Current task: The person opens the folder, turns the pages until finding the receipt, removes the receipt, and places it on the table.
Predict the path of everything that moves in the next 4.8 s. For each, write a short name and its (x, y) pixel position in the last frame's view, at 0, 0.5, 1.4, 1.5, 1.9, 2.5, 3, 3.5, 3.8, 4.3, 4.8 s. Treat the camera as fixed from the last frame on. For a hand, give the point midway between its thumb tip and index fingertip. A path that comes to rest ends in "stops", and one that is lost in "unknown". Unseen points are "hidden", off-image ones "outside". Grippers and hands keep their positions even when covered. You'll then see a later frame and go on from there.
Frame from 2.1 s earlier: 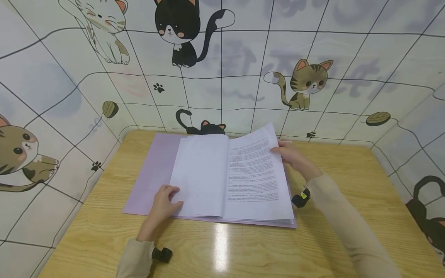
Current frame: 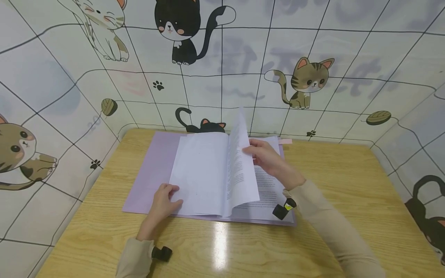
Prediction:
white page with small print: (241, 165) (234, 164) (220, 166) (217, 166) (213, 170) (211, 173) (205, 170) (200, 170) stops
left hand: (182, 196) (186, 193) (204, 188) (205, 187) (208, 182) (200, 182) (186, 183) (175, 188) (174, 188) (173, 192) (174, 195)
right hand: (244, 147) (236, 147) (219, 151) (217, 152) (211, 155) (207, 156) (210, 156) (227, 157) (241, 154) (264, 146) (278, 138)

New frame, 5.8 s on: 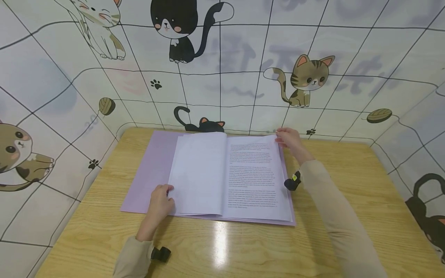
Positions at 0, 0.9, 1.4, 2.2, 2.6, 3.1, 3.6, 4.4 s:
white page with small print: (254, 176) (254, 176) (254, 176) (254, 173) (254, 172) (253, 170) (250, 169) (244, 167)
right hand: (281, 132) (284, 132) (280, 134) (277, 139) (274, 143) (271, 150) (265, 153) (250, 154)

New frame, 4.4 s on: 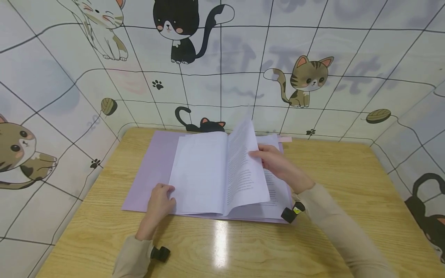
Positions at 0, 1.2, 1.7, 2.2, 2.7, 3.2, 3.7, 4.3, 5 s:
white page with small print: (245, 165) (227, 164) (219, 164) (215, 166) (210, 166) (203, 168) (201, 170) stops
left hand: (175, 195) (208, 193) (218, 192) (209, 186) (193, 187) (177, 188) (174, 191) (175, 198) (175, 199)
right hand: (251, 153) (226, 150) (218, 153) (215, 155) (215, 154) (227, 154) (243, 148) (264, 144) (279, 133)

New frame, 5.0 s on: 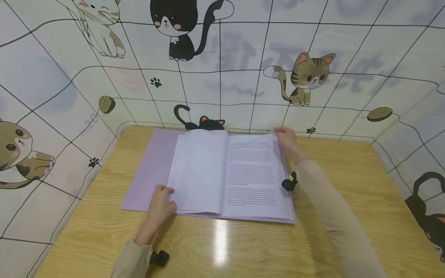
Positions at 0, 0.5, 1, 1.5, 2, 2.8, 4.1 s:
white page with small print: (255, 175) (255, 174) (254, 173) (253, 171) (252, 169) (247, 166) (235, 161)
right hand: (279, 132) (279, 130) (278, 130) (276, 135) (272, 138) (264, 144) (240, 141)

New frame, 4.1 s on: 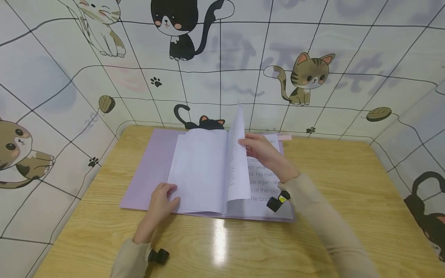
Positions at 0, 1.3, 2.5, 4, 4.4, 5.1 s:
white page with small print: (237, 160) (222, 161) (209, 165) (199, 169) stops
left hand: (180, 194) (217, 194) (191, 187) (173, 190) (175, 192) (175, 199)
right hand: (240, 140) (224, 140) (221, 145) (255, 139) (262, 139) (274, 135)

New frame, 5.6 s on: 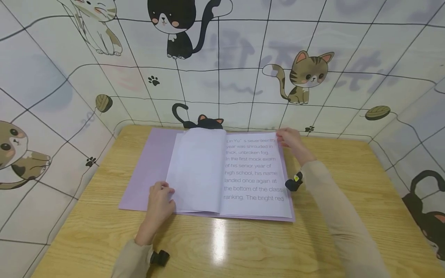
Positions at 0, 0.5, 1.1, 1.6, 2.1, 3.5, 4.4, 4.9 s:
white page with large print: (254, 174) (253, 173) (253, 173) (253, 171) (252, 169) (249, 165) (244, 161) (239, 161)
left hand: (174, 198) (176, 196) (178, 196) (178, 195) (179, 195) (178, 194) (183, 191) (200, 189)
right hand: (280, 131) (281, 129) (279, 129) (277, 131) (274, 139) (261, 147) (253, 140) (246, 135)

